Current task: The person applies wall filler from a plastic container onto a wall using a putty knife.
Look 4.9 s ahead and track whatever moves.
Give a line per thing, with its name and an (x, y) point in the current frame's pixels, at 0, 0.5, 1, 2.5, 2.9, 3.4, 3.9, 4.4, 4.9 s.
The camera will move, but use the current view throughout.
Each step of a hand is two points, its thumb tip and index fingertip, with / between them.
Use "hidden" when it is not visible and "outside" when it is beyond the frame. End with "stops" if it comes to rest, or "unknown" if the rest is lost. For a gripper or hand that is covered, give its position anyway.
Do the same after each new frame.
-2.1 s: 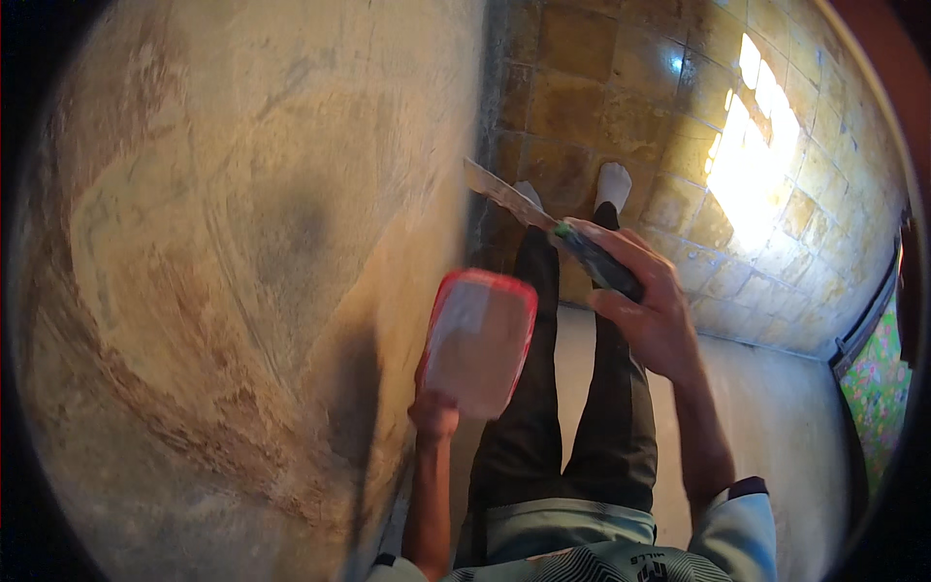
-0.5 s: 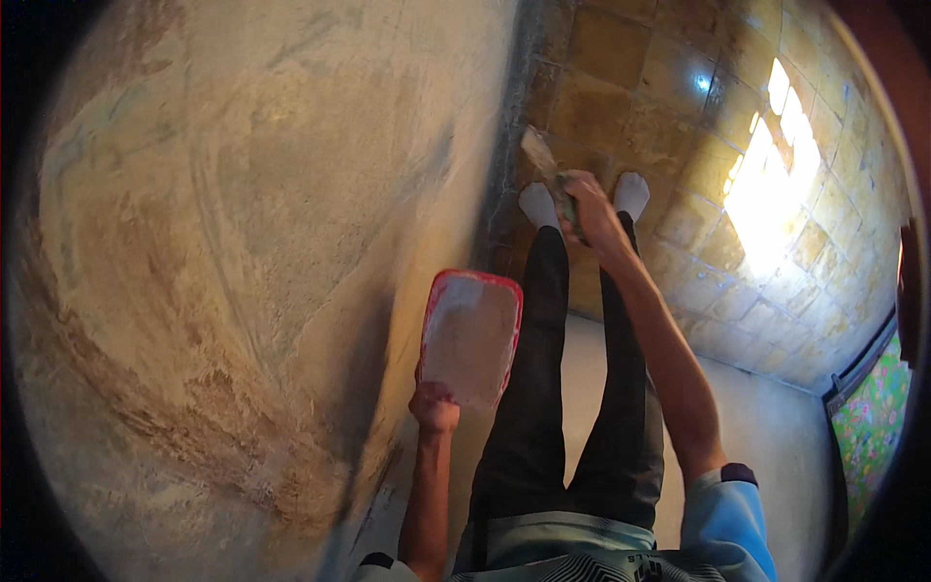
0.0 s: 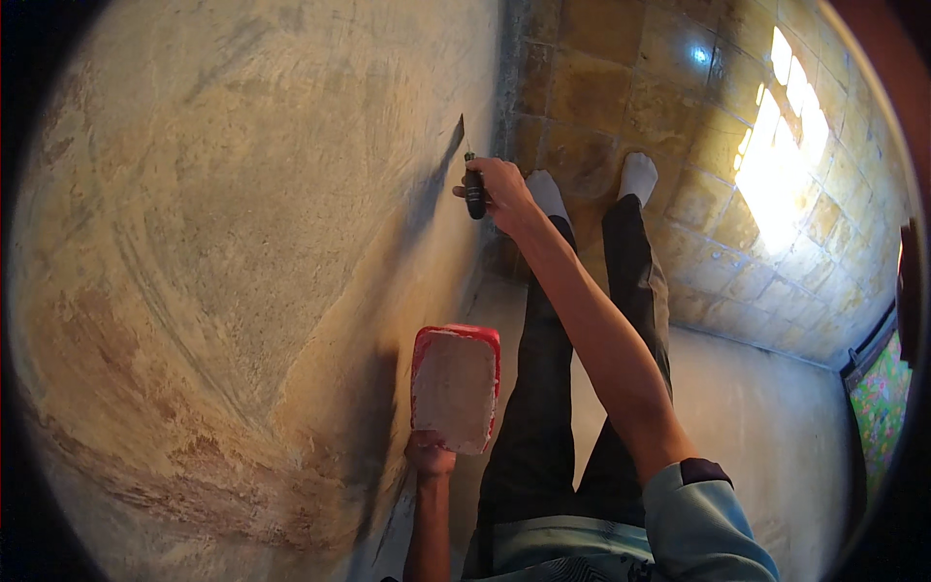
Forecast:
putty knife with black and green handle: (470, 162) (465, 163) (430, 213) (443, 190) (476, 188) (459, 177) (443, 238) (447, 141) (463, 175)
right hand: (471, 162)/(467, 171) (456, 165)/(457, 180) (432, 212)/(433, 232) (443, 198)/(448, 210) (476, 198)/(477, 202) (459, 181)/(462, 192) (448, 246)/(454, 243) (446, 144)/(452, 165) (460, 181)/(469, 195)

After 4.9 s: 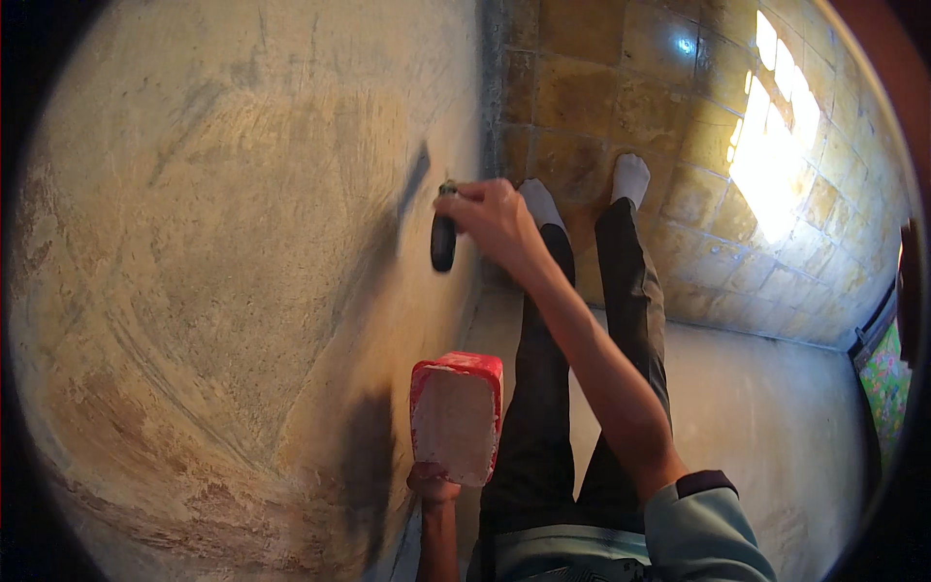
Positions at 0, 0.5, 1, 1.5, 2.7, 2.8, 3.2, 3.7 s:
putty knife with black and green handle: (448, 196) (438, 179) (459, 167) (409, 224) (439, 244) (470, 201) (453, 176) (459, 246)
right hand: (445, 203)/(456, 216) (440, 184)/(451, 199) (457, 172)/(465, 187) (410, 238)/(427, 239) (444, 252)/(456, 247) (470, 207)/(480, 211) (452, 180)/(459, 191) (469, 248)/(474, 251)

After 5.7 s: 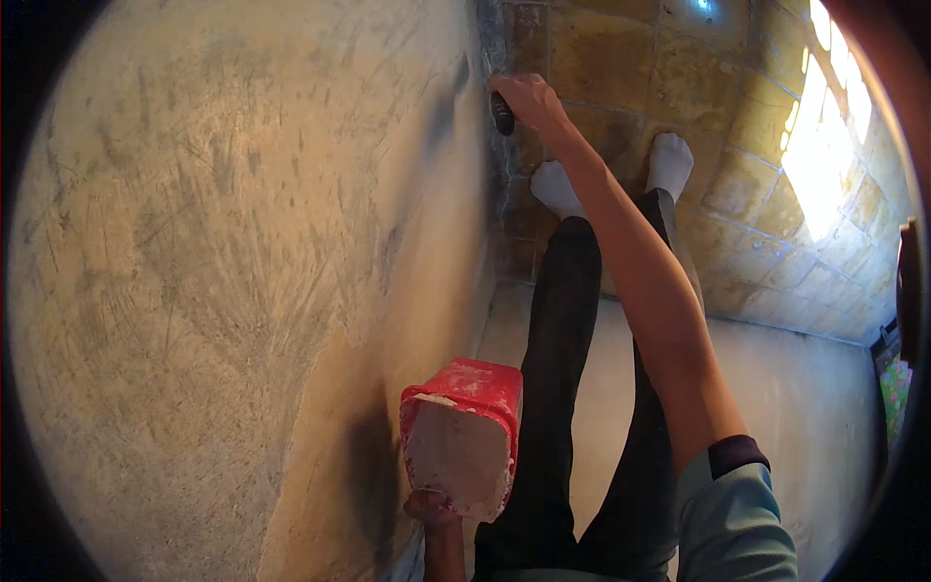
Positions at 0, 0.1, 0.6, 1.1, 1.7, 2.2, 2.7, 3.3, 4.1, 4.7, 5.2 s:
putty knife with black and green handle: (496, 92) (485, 93) (448, 124) (479, 89) (428, 112) (412, 192) (444, 134) (596, 289) hidden hidden hidden
left hand: (426, 496)/(430, 456) (421, 501)/(423, 459) (416, 483)/(425, 459) (427, 472)/(433, 467) (423, 506)/(420, 467) (407, 501)/(413, 463) (421, 490)/(421, 453) (410, 484)/(410, 455) unknown
right hand: (497, 100)/(492, 99) (486, 100)/(482, 99) (451, 137)/(450, 136) (473, 92)/(475, 96) (429, 107)/(436, 126) (424, 195)/(440, 219) (448, 136)/(458, 155) (634, 307)/(586, 285) unknown

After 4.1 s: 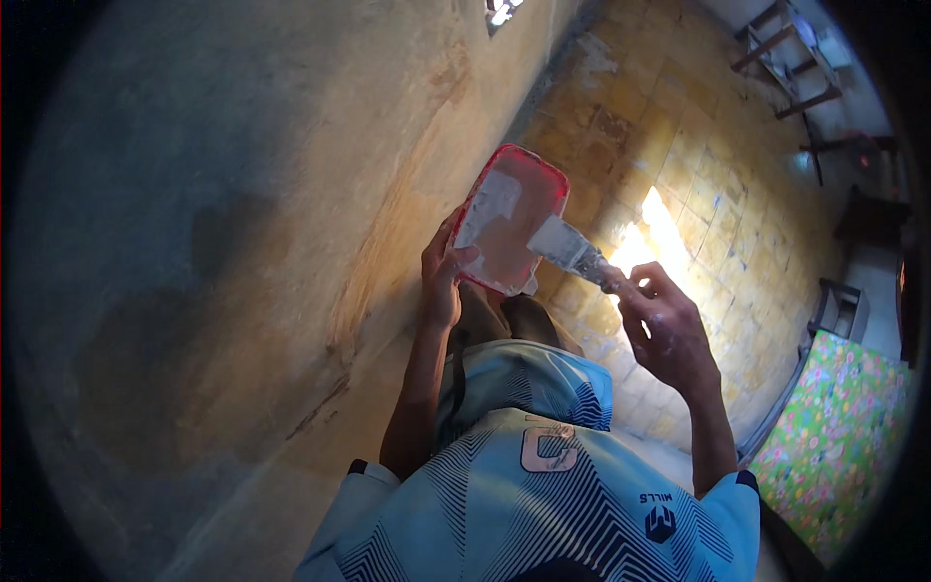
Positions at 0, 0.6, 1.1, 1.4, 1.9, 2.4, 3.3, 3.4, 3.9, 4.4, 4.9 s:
red plastic filler container: (509, 220) (494, 244) (500, 300) (515, 282) (515, 257) (422, 315) (391, 372) (397, 372) (347, 428) stops
putty knife with black and green handle: (599, 271) (554, 264) (535, 264) (526, 264) (513, 264) (560, 243) (428, 242) (434, 242) (436, 255) (429, 251) (435, 245)
left hand: (470, 254)/(467, 210) (478, 267)/(436, 224) (485, 266)/(468, 246) (502, 266)/(480, 237) (501, 266)/(473, 241) (393, 346)/(385, 314) (361, 398)/(364, 376) (366, 395)/(369, 369) (325, 466)/(328, 459) (328, 479)/(329, 472) (327, 457)/(329, 450)
right hand: (632, 316)/(605, 271) (597, 258)/(590, 259) (506, 304)/(485, 290) (510, 303)/(501, 271) (506, 261)/(517, 244) (582, 224)/(573, 235) (427, 244)/(423, 242) (431, 245)/(426, 243) (434, 257)/(430, 258) (429, 254)/(426, 257) (433, 247)/(429, 249)

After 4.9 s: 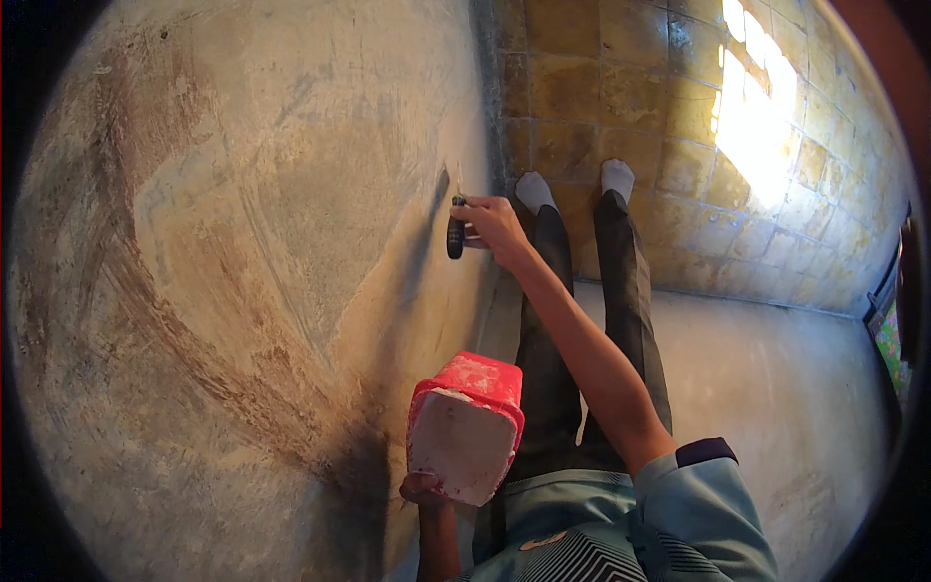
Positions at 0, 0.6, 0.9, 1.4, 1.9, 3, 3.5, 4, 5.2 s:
red plastic filler container: (465, 428) (460, 441) (472, 441) (465, 434) (464, 437) (473, 372) (493, 237) (492, 317) (476, 397)
putty knife with black and green handle: (458, 207) (458, 216) (469, 193) (447, 242) (451, 209) (542, 246) (610, 295) (605, 195) (444, 243)
left hand: (452, 470)/(453, 460) (441, 485)/(442, 475) (442, 492)/(444, 482) (434, 484)/(439, 473) (428, 484)/(439, 481) (438, 432)/(434, 400) (444, 300)/(444, 256) (454, 371)/(456, 364) (448, 437)/(448, 400)
right hand: (455, 212)/(453, 215) (457, 228)/(456, 229) (460, 193)/(462, 199) (445, 249)/(449, 253) (450, 220)/(453, 222) (562, 260)/(534, 247) (672, 343)/(627, 307) (609, 199)/(598, 200) (451, 253)/(453, 251)

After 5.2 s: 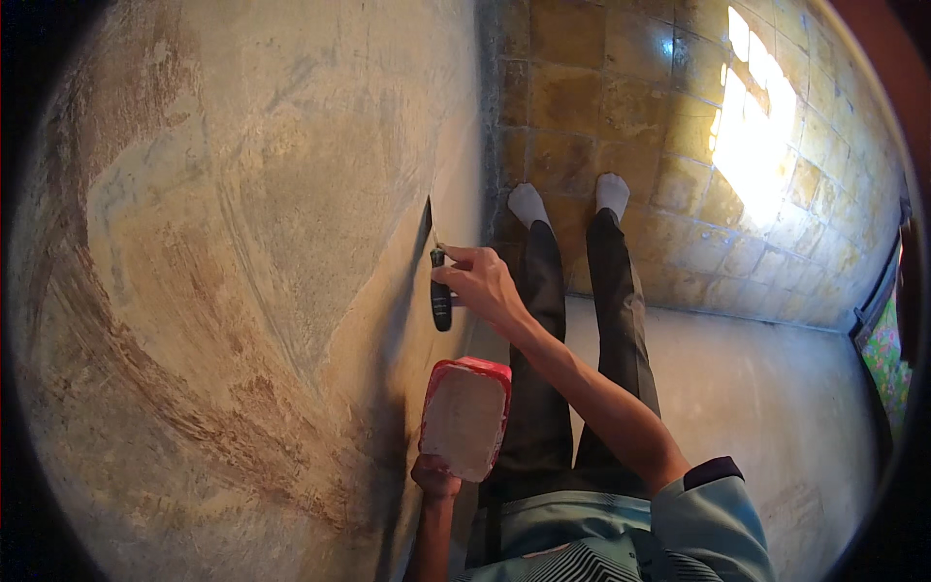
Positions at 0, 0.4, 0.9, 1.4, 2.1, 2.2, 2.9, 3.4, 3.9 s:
red plastic filler container: (465, 418) (471, 422) (467, 425) (469, 429) (470, 428) (469, 429) (468, 429) (464, 431) (466, 437)
putty knife with black and green handle: (436, 256) (458, 183) (431, 259) (420, 242) (451, 186) (443, 196) (462, 156) (429, 226) (462, 197)
left hand: (437, 459)/(436, 419) (440, 464)/(438, 421) (435, 466)/(427, 429) (451, 471)/(438, 433) (436, 469)/(438, 436) (437, 471)/(438, 432) (436, 473)/(437, 431) (434, 474)/(425, 433) (430, 491)/(431, 469)
right hand: (443, 268)/(445, 265) (459, 188)/(460, 196) (438, 267)/(435, 259) (422, 258)/(428, 250) (448, 196)/(445, 198) (440, 206)/(440, 207) (458, 161)/(458, 167) (432, 245)/(432, 235) (458, 212)/(457, 205)

